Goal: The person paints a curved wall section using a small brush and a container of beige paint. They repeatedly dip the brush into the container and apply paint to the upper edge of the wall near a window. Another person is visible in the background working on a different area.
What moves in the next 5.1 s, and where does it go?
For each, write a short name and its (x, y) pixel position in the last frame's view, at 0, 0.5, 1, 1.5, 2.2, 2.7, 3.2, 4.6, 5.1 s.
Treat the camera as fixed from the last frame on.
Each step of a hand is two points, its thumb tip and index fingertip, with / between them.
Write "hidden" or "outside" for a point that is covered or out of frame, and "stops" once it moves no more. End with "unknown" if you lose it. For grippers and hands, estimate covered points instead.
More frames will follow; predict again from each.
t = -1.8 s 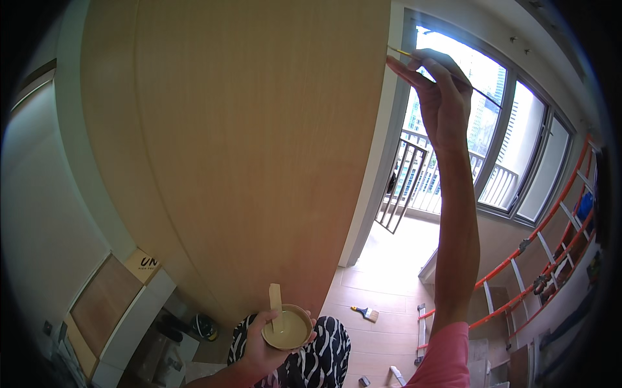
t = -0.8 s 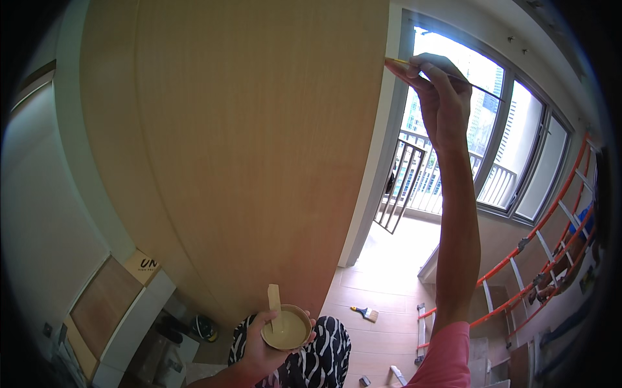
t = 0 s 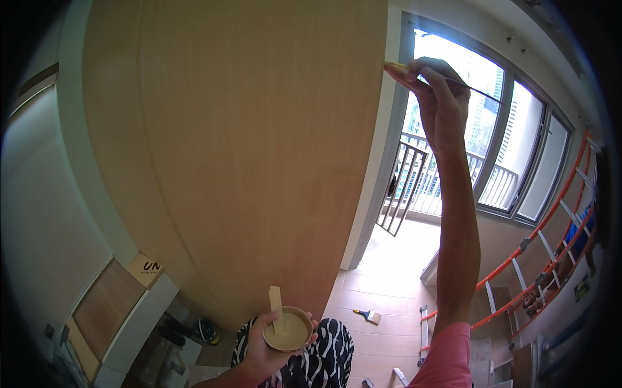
thin artist paintbrush: (444, 78) (441, 81) (444, 78) (449, 53) (450, 51) (451, 47) (451, 55) (446, 68) (444, 75)
right hand: (424, 69)/(412, 63) (420, 73)/(409, 67) (425, 70)/(413, 62) (432, 43)/(417, 36) (431, 43)/(417, 36) (433, 39)/(418, 31) (427, 46)/(415, 41) (425, 60)/(412, 59) (421, 70)/(408, 68)

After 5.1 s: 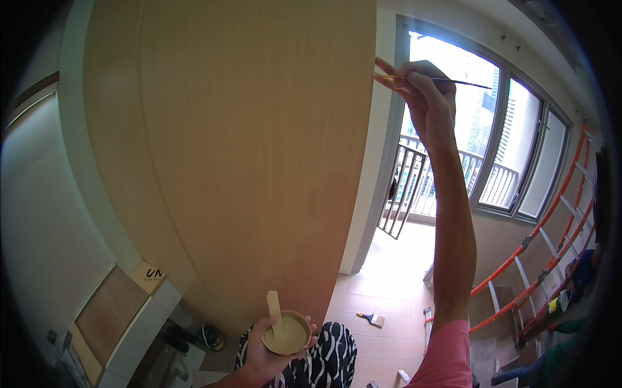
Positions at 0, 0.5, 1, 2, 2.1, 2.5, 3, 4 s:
right hand: (411, 76)/(398, 74) (410, 77)/(398, 77) (412, 77)/(399, 73) (411, 75)/(400, 74) (412, 74)/(401, 71) (407, 80)/(395, 79) (409, 80)/(397, 79) (417, 58)/(404, 50)

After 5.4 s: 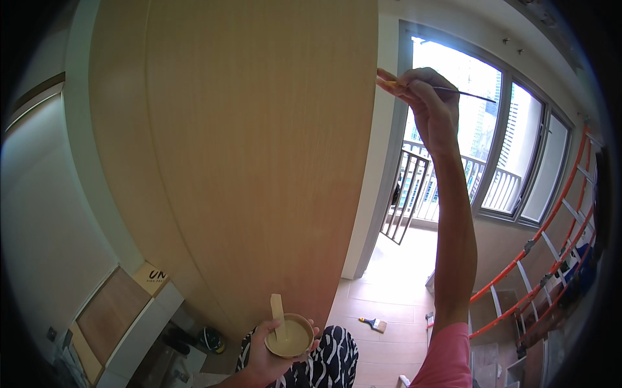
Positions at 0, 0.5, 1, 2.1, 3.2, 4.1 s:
thin artist paintbrush: (436, 87) (435, 92) (433, 104) (315, 327) (421, 241) (435, 122)
cup of beige paint with wooden stir stick: (289, 336) (287, 337) (285, 338) (273, 331) (282, 330) (289, 332)
right hand: (412, 81)/(401, 80) (412, 86)/(401, 84) (430, 102)/(411, 91) (293, 336)/(290, 330) (414, 241)/(400, 235) (410, 110)/(403, 103)

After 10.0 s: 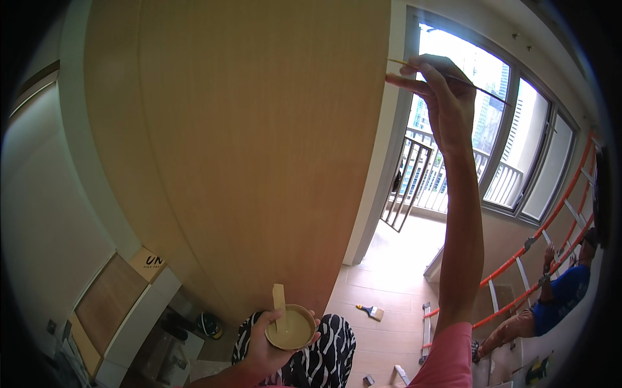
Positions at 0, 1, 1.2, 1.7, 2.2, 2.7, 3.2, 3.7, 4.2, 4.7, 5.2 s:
thin artist paintbrush: (451, 77) (446, 75) (444, 90) (428, 122) (418, 127) (419, 120) (418, 119) (428, 113) (426, 150) (356, 268) (349, 269)
right hand: (425, 66)/(410, 60) (423, 67)/(409, 61) (420, 81)/(408, 77) (405, 114)/(394, 111) (392, 122)/(383, 119) (399, 110)/(388, 102) (394, 111)/(385, 107) (399, 106)/(391, 102) (416, 147)/(402, 132) (332, 263)/(342, 241) (330, 263)/(341, 245)

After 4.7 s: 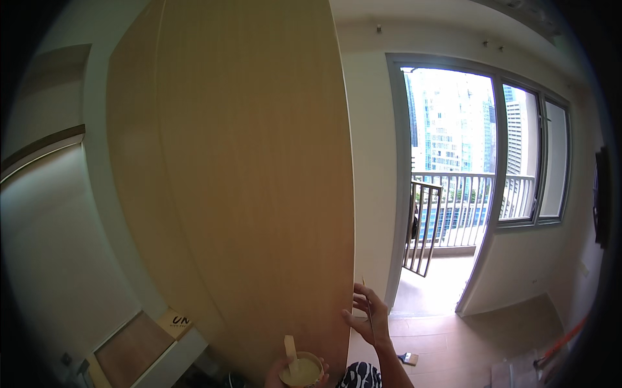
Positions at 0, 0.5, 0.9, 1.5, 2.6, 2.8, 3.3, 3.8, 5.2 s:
thin artist paintbrush: (369, 312) (363, 314) (365, 314) (396, 328) (334, 360) (335, 357) (346, 347) (431, 196) (416, 152)
cup of beige paint with wooden stir stick: (301, 371) (303, 366) (302, 366) (296, 362) (298, 359) (298, 357) (302, 361) (301, 362) (296, 365)
left hand: (286, 359)/(312, 358) (289, 356)/(310, 351) (287, 355)/(310, 352) (284, 349)/(306, 348) (283, 344)/(299, 343) (284, 341)/(300, 340) (289, 346)/(302, 344) (289, 349)/(310, 346) (284, 352)/(305, 350)
right hand: (344, 309)/(353, 287) (342, 309)/(352, 291) (343, 312)/(355, 293) (397, 319)/(388, 302) (320, 366)/(312, 360) (323, 364)/(313, 358) (333, 358)/(330, 350) (425, 192)/(410, 179) (387, 150)/(381, 143)

